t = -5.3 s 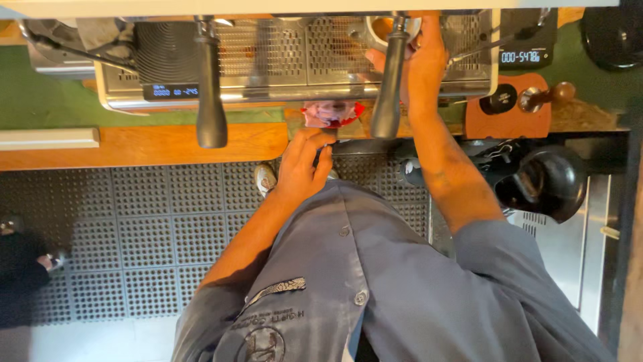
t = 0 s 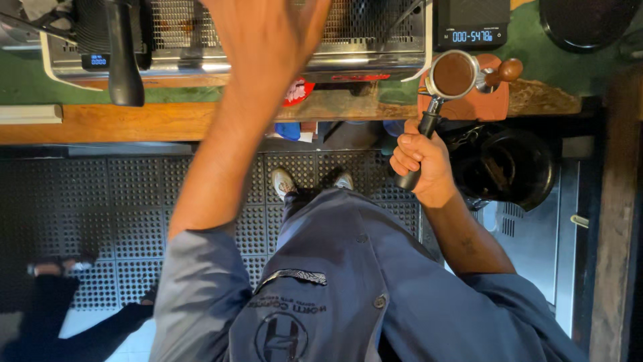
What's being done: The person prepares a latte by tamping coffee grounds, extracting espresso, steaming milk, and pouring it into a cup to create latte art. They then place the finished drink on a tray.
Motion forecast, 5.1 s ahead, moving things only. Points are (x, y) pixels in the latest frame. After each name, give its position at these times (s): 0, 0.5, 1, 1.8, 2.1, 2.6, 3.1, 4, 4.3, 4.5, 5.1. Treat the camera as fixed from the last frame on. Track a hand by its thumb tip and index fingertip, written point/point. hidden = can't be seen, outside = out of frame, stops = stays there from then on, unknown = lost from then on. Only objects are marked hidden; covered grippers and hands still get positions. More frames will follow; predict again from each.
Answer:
black-handled portafilter: (439, 103) (456, 101) (485, 129) (549, 139) (553, 143) (506, 138) (391, 171) (407, 146) (418, 145) (430, 128) (440, 127)
dark green cloth: hidden hidden hidden (457, 114) (457, 114) (457, 114) (459, 135) (449, 136) (453, 137) (453, 128) (452, 139)
right hand: (404, 137)/(420, 141) (416, 136)/(432, 142) (440, 158)/(451, 162) (518, 149)/(539, 150) (521, 149)/(541, 152) (477, 162)/(473, 157) (435, 135)/(440, 130) (430, 141)/(425, 134) (455, 128)/(440, 134) (472, 117)/(453, 121) (478, 121)/(458, 122)

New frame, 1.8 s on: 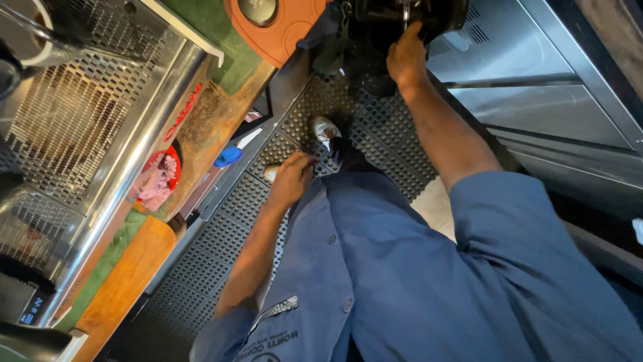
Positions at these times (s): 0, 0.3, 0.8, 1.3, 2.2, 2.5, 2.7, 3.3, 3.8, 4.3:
black-handled portafilter: (407, 14) (415, 14) (359, 66) (309, 178) (300, 146) (303, 142) (285, 133) (293, 123) (277, 123) (261, 116)
dark green cloth: (334, 52) (334, 52) (334, 52) (353, 65) (319, 108) (314, 117) (298, 120) (312, 123) (328, 134) (308, 84)
left hand: (309, 168)/(315, 161) (315, 156)/(319, 148) (372, 112)/(363, 111) (326, 196)/(320, 198) (320, 177)/(314, 172) (321, 172)/(307, 164) (307, 166)/(296, 161) (304, 163)/(299, 160) (294, 153)/(280, 143) (300, 147)/(296, 129)
right hand: (399, 41)/(419, 22) (401, 39)/(421, 23) (360, 110)/(355, 106) (331, 91)/(332, 80) (306, 132)/(301, 125) (304, 112)/(304, 123) (296, 103)/(292, 113) (311, 93)/(305, 100) (322, 96)/(311, 91) (293, 130)/(281, 129)

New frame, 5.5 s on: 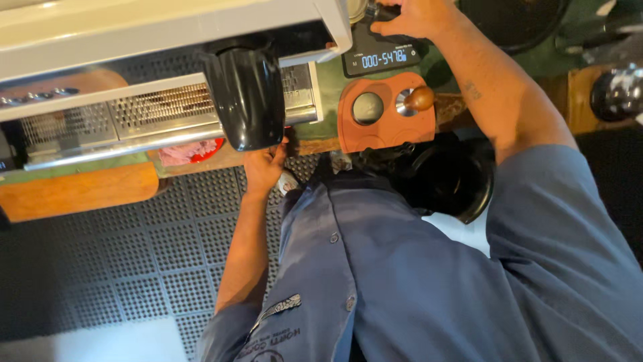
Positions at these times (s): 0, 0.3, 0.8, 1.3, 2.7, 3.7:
black-handled portafilter: (372, 11) (391, 8) (335, 16) hidden hidden hidden
left hand: (284, 147)/(284, 141) (288, 141)/(286, 141) (278, 191)/(281, 184) (201, 245)/(201, 240) (50, 247)/(56, 246) (101, 106)/(87, 98)
right hand: (376, 29)/(384, 2) (383, 29)/(382, 8) (369, 123)/(368, 117) (152, 216)/(146, 211) outside (111, 195)/(118, 189)

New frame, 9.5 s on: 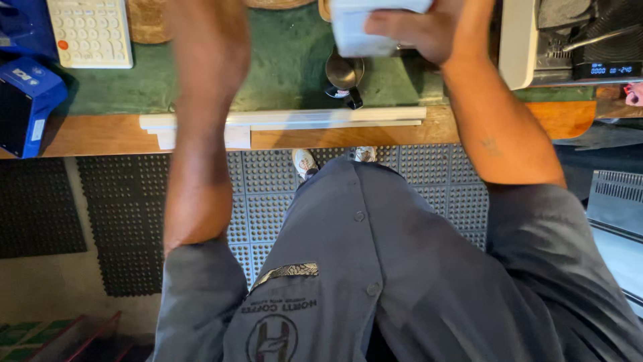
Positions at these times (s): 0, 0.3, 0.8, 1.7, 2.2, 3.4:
white milk carton: (372, 24) (440, 41) (410, 59) (413, 70) stops
right hand: (380, 25)/(389, 2) (433, 59)/outside (398, 94)/(421, 21) (393, 94)/(399, 17) (392, 98)/(397, 18) (390, 99)/(394, 23)

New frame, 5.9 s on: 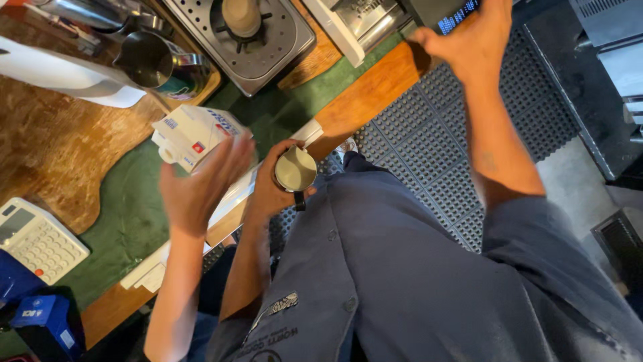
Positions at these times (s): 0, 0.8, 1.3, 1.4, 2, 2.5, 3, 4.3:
small black milk pitcher: (295, 171) (299, 165) (300, 163) (300, 163) (300, 149) (307, 149) (308, 152) (315, 140)
black ribbed digital scale: (444, 12) (402, 56) stops
left hand: (315, 193)/(297, 143) (320, 183)/(296, 137) (322, 180)/(295, 136) (322, 180)/(295, 136) (323, 167)/(295, 124) (327, 169)/(293, 126) (330, 171)/(293, 127) (339, 157)/(308, 111)
right hand: (427, 33)/outside (413, 51)/(441, 28) outside unknown

